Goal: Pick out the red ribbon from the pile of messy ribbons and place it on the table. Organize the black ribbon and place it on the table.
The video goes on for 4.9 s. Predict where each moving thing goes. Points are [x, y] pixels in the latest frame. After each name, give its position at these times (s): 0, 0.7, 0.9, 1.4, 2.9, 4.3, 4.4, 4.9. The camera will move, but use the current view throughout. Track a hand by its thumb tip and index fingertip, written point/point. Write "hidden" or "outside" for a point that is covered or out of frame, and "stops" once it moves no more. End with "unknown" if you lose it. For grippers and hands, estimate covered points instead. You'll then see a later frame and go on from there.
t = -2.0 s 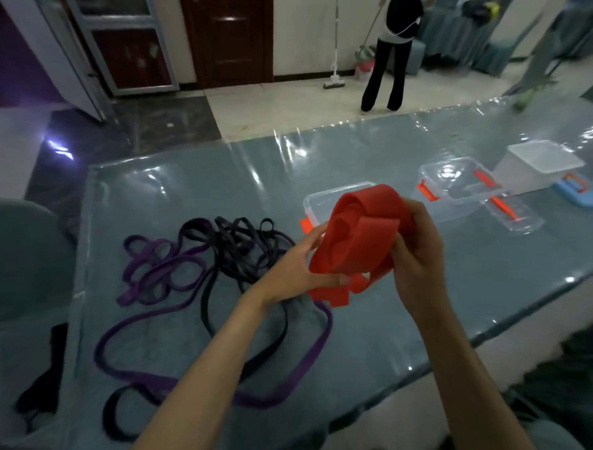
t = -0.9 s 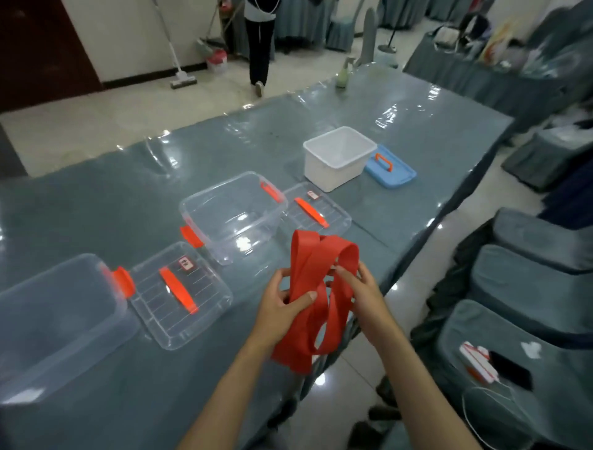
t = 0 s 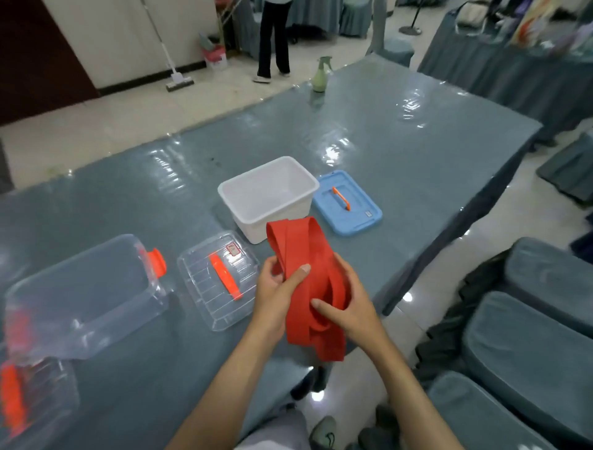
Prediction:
red ribbon: [308, 283] [322, 254] [323, 248] [334, 238] hidden hidden hidden hidden
left hand: [307, 268]/[294, 259] [316, 260]/[303, 251] [318, 261]/[303, 254] [310, 280]/[292, 272] outside outside outside outside
right hand: [312, 304]/[332, 257] [326, 265]/[327, 245] [334, 266]/[331, 242] [333, 250]/[323, 241] outside outside outside outside

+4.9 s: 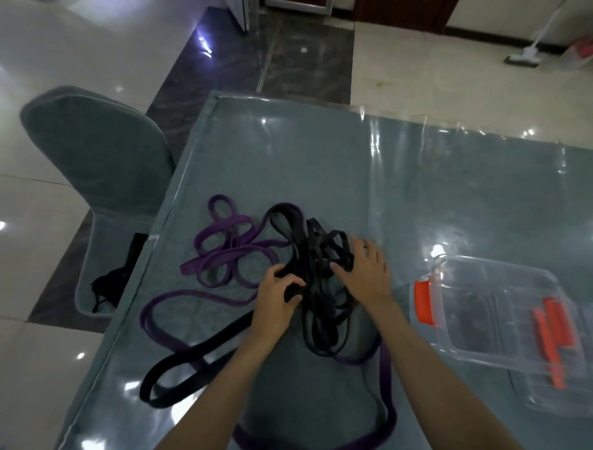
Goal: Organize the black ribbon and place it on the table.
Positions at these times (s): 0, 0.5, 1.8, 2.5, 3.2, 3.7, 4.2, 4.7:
black ribbon: [315, 278] [312, 280] [281, 360] [290, 364] [412, 449] outside outside outside
left hand: [299, 297]/[301, 286] [300, 299]/[293, 289] [215, 388]/[207, 377] [231, 379]/[224, 379] outside outside outside outside
right hand: [332, 264]/[354, 237] [337, 265]/[338, 254] [310, 369]/[313, 338] [322, 365]/[322, 342] outside outside outside outside

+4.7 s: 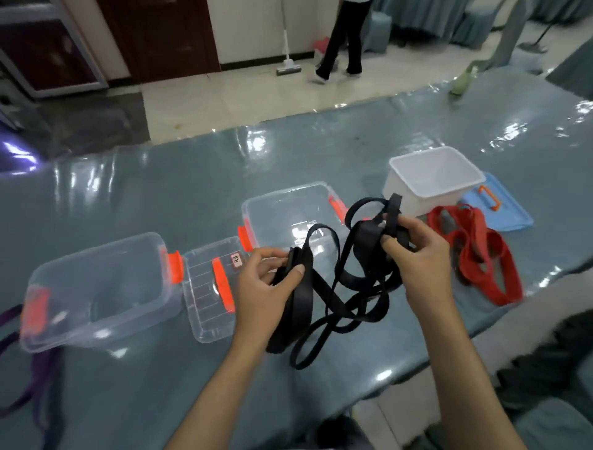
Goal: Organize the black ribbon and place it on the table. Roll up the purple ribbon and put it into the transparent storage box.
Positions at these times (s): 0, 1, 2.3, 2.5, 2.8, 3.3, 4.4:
black ribbon: [338, 283] [312, 316] [321, 316] [334, 310] [357, 299] stops
purple ribbon: [28, 376] [28, 376] [28, 376] [28, 376] [28, 376] [28, 376] outside
left hand: [301, 269]/[288, 259] [341, 311]/[324, 308] [320, 325]/[305, 302] [291, 358]/[279, 335] [204, 417]/[196, 396] outside outside
right hand: [385, 241]/[383, 220] [356, 310]/[356, 274] [349, 314]/[342, 300] [319, 320]/[313, 308] [251, 352]/[250, 344] outside/[88, 430] [0, 417]/[0, 411]

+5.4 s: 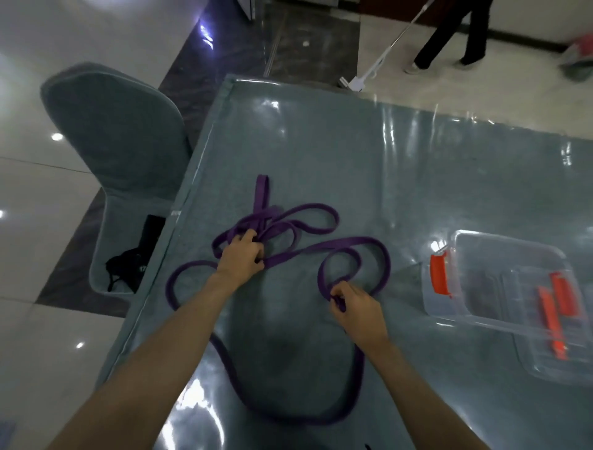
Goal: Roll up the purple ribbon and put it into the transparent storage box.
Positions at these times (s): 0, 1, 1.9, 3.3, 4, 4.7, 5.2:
purple ribbon: [278, 249] [288, 330] [302, 326] [437, 374] [435, 379] [460, 385] [482, 391]
left hand: [260, 264]/[257, 257] [270, 432]/[276, 409] [294, 422]/[301, 393] [485, 440]/[481, 395] [494, 414]/[484, 390] [557, 409]/[520, 371] [561, 396]/[567, 397]
right hand: [337, 305]/[339, 300] [346, 402]/[341, 379] [372, 407]/[373, 394] outside/[529, 429] [540, 409]/[539, 379] [566, 399]/[582, 385] outside

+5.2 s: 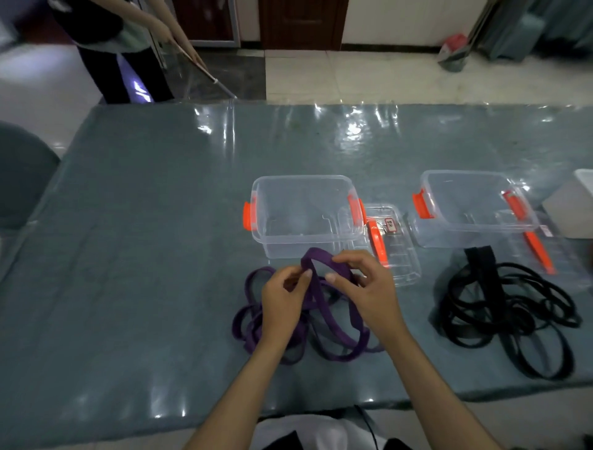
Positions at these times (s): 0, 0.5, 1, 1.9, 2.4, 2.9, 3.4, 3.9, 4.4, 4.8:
purple ribbon: [310, 306] [305, 306] [297, 313] [295, 299] [295, 287] [292, 283] [284, 301] [294, 315] [294, 317] [286, 320]
left hand: [309, 271]/[310, 270] [306, 255]/[309, 256] [320, 250]/[305, 230] [311, 234]/[302, 230] [306, 231]/[299, 214] [297, 204]/[296, 186] [297, 205]/[285, 193] [298, 217]/[288, 209] [302, 224]/[294, 206] [299, 229]/[296, 202]
right hand: [328, 273]/[333, 260] [323, 263]/[326, 246] [314, 214]/[322, 214] [318, 217]/[323, 221] [310, 218]/[303, 228] [308, 203]/[309, 187] [312, 205]/[319, 197] [308, 230]/[322, 221] [319, 216]/[331, 195] [318, 218]/[336, 215]

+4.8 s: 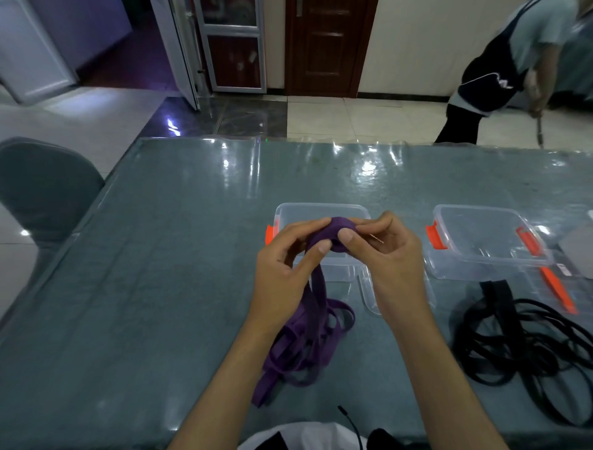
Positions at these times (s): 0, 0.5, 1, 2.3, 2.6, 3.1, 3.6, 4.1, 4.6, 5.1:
purple ribbon: [311, 320] [307, 304] [298, 295] [295, 294] [290, 295] [296, 294] [299, 300] [298, 298] [295, 296] [295, 301]
left hand: [326, 241]/[324, 216] [333, 225]/[327, 200] [320, 213]/[312, 186] [326, 232]/[317, 209] [323, 217]/[307, 192] [326, 216]/[309, 188] [326, 225]/[314, 195] [321, 222]/[316, 200] [320, 215]/[314, 196] [323, 222]/[320, 202]
right hand: [342, 232]/[358, 230] [344, 219]/[351, 205] [335, 211]/[343, 209] [325, 212]/[330, 189] [327, 212]/[341, 204] [342, 204]/[358, 186] [342, 207]/[357, 185] [338, 215]/[347, 205] [336, 216]/[353, 198] [334, 219]/[357, 209]

